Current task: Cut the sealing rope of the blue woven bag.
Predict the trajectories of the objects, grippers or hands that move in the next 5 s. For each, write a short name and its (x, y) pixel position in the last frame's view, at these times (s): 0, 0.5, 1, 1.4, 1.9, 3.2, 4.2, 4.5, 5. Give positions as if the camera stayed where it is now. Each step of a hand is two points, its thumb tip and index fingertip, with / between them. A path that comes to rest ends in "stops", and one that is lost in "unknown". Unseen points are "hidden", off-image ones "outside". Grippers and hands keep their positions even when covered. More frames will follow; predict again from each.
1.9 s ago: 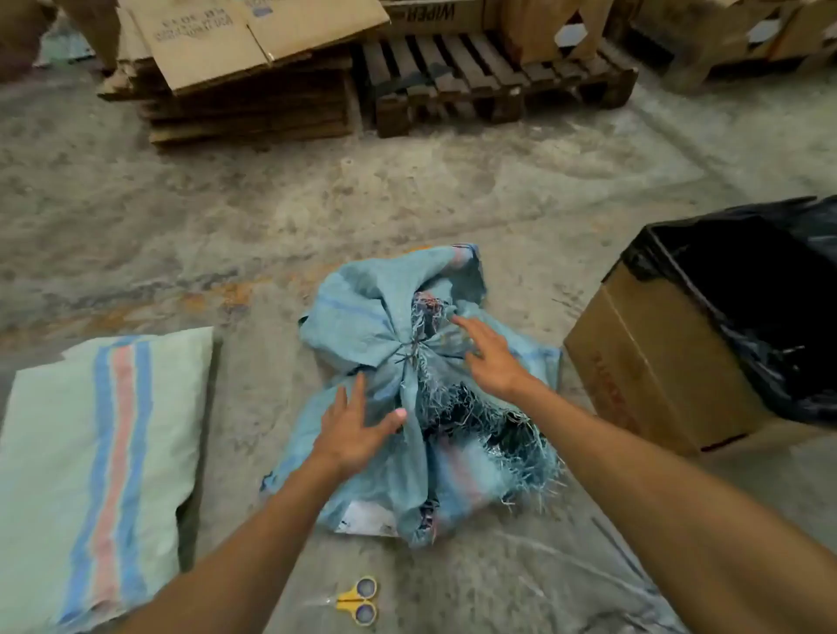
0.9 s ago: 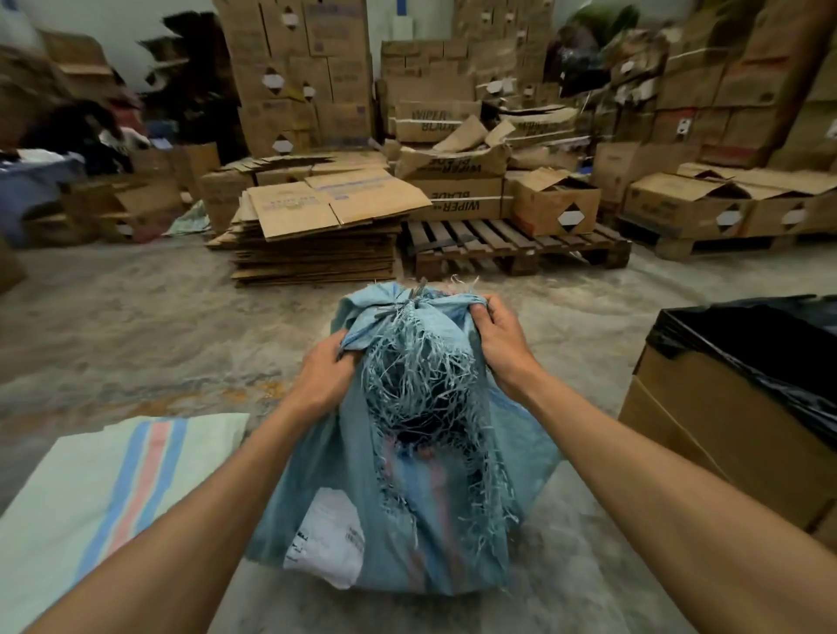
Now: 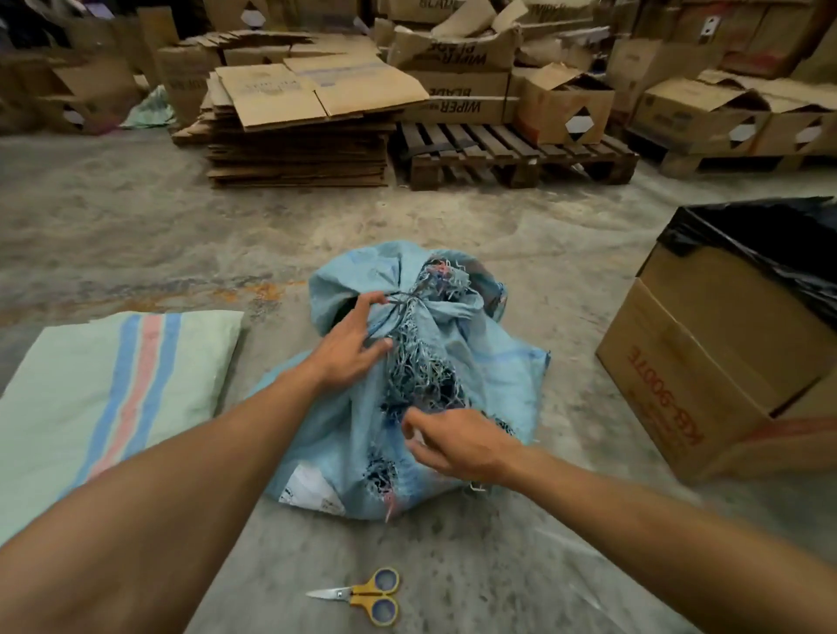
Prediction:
blue woven bag: (408, 386) (404, 395) (404, 395) (404, 395) (418, 397) (414, 399) (410, 401) (412, 402) (413, 409)
yellow-handled scissors: (364, 596) (359, 602) (372, 552) (437, 386) (461, 340) (435, 366) (446, 369) (440, 543) (452, 609)
dark sealing rope: (411, 299) (411, 299) (411, 299) (411, 299) (445, 346) (411, 342) (428, 356) stops
left hand: (394, 343)/(387, 304) (367, 389)/(408, 340) (400, 340)/(394, 326) (389, 330)/(395, 316) (419, 347)/(416, 335) (394, 329)/(395, 337) (387, 325)/(386, 332) (378, 342)/(378, 350) (390, 358)/(385, 357)
right hand: (407, 441)/(412, 431) (380, 601)/(372, 586) (387, 556)/(384, 539) (453, 399)/(438, 389) (450, 366)/(445, 354) (420, 354)/(412, 384) (416, 384)/(418, 384) (448, 542)/(426, 516) (454, 562)/(450, 562)

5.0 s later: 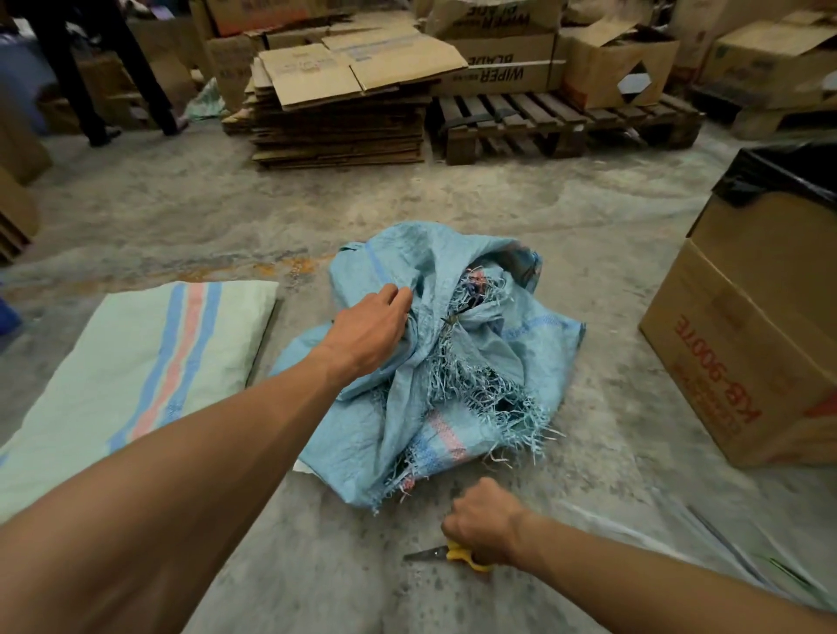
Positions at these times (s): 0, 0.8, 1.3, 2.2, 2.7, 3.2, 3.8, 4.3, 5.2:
blue woven bag: (425, 361) (422, 366) (421, 364) (420, 367) (422, 358) (422, 343) (424, 361) (418, 371) (416, 369)
dark sealing rope: (449, 320) (449, 320) (453, 315) (485, 311) (525, 286) (595, 234) (605, 206) (440, 576) (442, 596)
left hand: (405, 313)/(401, 312) (399, 308)/(402, 312) (408, 302)/(408, 309) (456, 337)/(425, 292) (404, 332)/(395, 265) (516, 336)/(477, 260) (460, 349)/(456, 297) (412, 359)/(390, 311) (412, 375)/(400, 322)
right hand: (468, 519)/(465, 521) (442, 321)/(449, 308) (446, 317)/(455, 306) (489, 314)/(489, 304) (533, 286)/(549, 275) (627, 232)/(640, 225) (577, 174)/(583, 150) (434, 539)/(424, 523) (468, 550)/(445, 546)

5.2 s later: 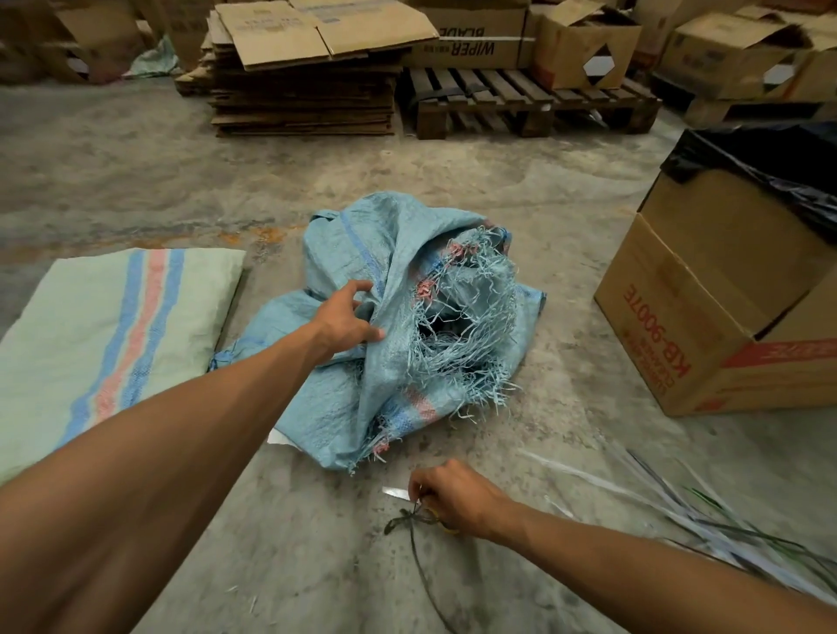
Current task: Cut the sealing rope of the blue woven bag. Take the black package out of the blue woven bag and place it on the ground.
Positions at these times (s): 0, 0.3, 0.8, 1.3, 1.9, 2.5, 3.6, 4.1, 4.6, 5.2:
blue woven bag: (388, 329) (386, 330) (386, 323) (399, 325) (417, 349) (431, 344) (423, 355) (442, 346) (455, 335) (427, 330)
yellow-handled scissors: (429, 506) (433, 547) (452, 523) hidden hidden hidden hidden hidden hidden hidden
dark sealing rope: (412, 536) (422, 572) hidden hidden hidden hidden hidden hidden hidden hidden
left hand: (384, 336)/(372, 286) (389, 341)/(383, 297) (400, 310)/(403, 299) (394, 259)/(366, 294) (408, 336)/(408, 319) (444, 279)/(422, 262) (322, 253)/(350, 297) (472, 315)/(418, 219) (386, 219)/(408, 241) (392, 243)/(396, 260)
right hand: (435, 496)/(415, 493) (432, 531)/(414, 522) (451, 217)/(462, 208) (447, 309)/(443, 298) (458, 212)/(463, 220) (457, 236)/(443, 212) (478, 328)/(485, 271) (478, 201)/(467, 215) (530, 250)/(503, 223) (478, 260)/(480, 232)

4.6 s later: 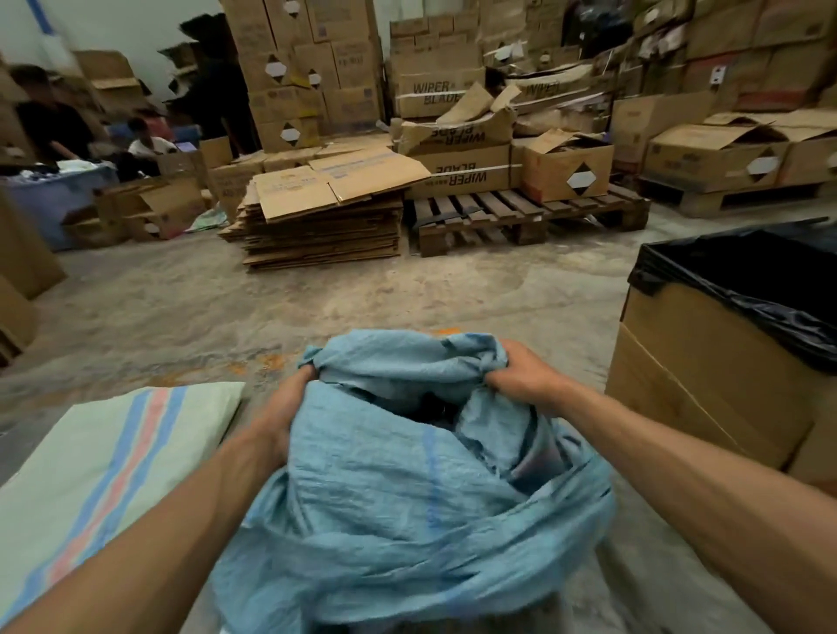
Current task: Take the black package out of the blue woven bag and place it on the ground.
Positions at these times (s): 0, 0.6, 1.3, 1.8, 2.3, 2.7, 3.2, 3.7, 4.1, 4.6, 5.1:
blue woven bag: (412, 484) (373, 483) (382, 477) (366, 494) (372, 508) (380, 517) (362, 459) (373, 355) (402, 408) (419, 438) (424, 444)
left hand: (334, 364)/(356, 383) (332, 392)/(342, 405) unknown
right hand: (491, 379)/(461, 352) (420, 403)/(422, 373) (456, 378)/(471, 393) (352, 583)/(377, 604) (392, 468)/(411, 391) (439, 420)/(429, 406) (443, 378)/(447, 342) (503, 241)/(491, 238) (540, 309)/(525, 318) (447, 407)/(433, 402) (428, 410)/(444, 411)

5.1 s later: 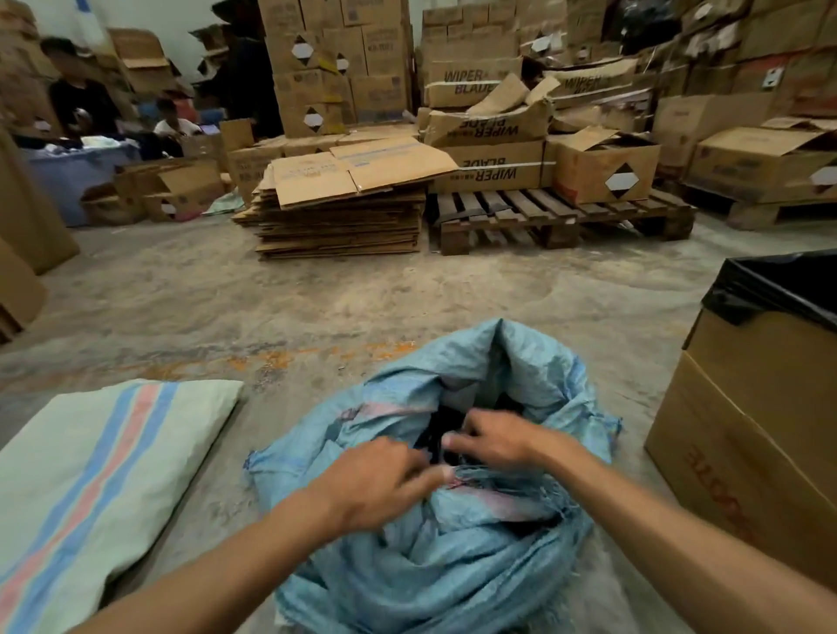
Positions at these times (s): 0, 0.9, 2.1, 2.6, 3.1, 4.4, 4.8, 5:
small lumpy black package: hidden (415, 464) (391, 421) outside outside stops
small round black package: hidden (478, 453) (448, 402) outside outside stops
flat black package with torn label: hidden hidden hidden (375, 453) (375, 453) (410, 436) (420, 474) (410, 457)
large black package with white shipping label: hidden hidden (472, 460) (472, 460) (472, 460) (449, 455) (476, 430) (476, 412)
left hand: (456, 477)/(412, 484) (382, 513)/(358, 514) (385, 413)/(383, 421) outside (291, 579)/(287, 581) (407, 458)/(408, 398) (425, 422)/(424, 387) unknown
right hand: (446, 444)/(465, 443) (483, 419)/(495, 381) (454, 441)/(437, 372) outside (353, 477)/(359, 488) (449, 474)/(439, 421) (468, 427)/(462, 361) (465, 372)/(463, 327)

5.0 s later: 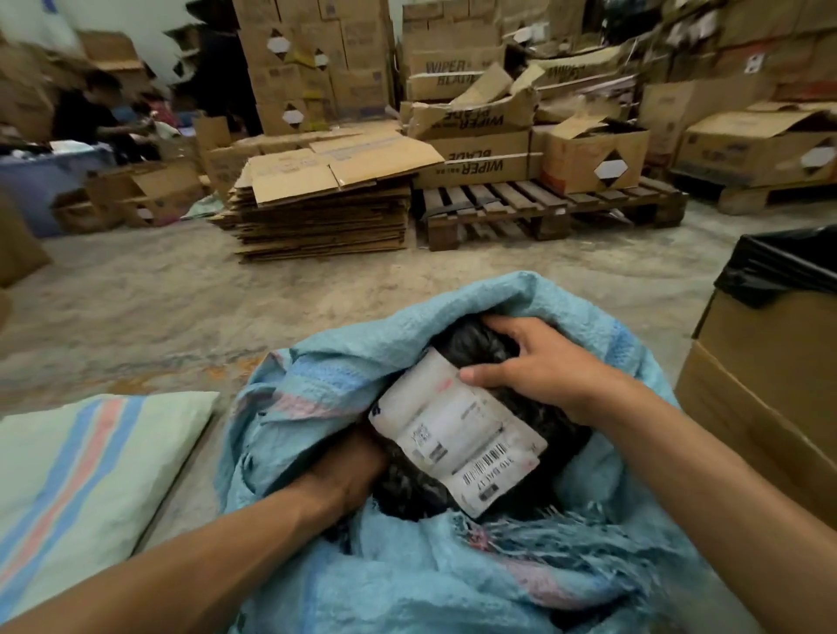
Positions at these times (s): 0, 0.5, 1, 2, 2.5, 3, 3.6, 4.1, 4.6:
blue woven bag: (458, 477) (458, 477) (458, 477) (458, 477) (458, 477) (458, 477) (442, 511) (451, 487) (451, 487)
flat black package with torn label: (398, 472) (363, 419) (339, 359) outside outside outside hidden hidden hidden
large black package with white shipping label: (471, 421) (475, 392) (477, 397) outside outside outside hidden hidden hidden
small shiny black package: hidden hidden hidden hidden (493, 447) (493, 447) (493, 447) (493, 447) (506, 415)
right hand: (456, 374)/(452, 323) (478, 388)/(482, 329) (472, 379)/(480, 317) (289, 532)/(273, 532) outside outside (504, 556)/(510, 561) (475, 462)/(470, 456) (510, 418)/(502, 368)

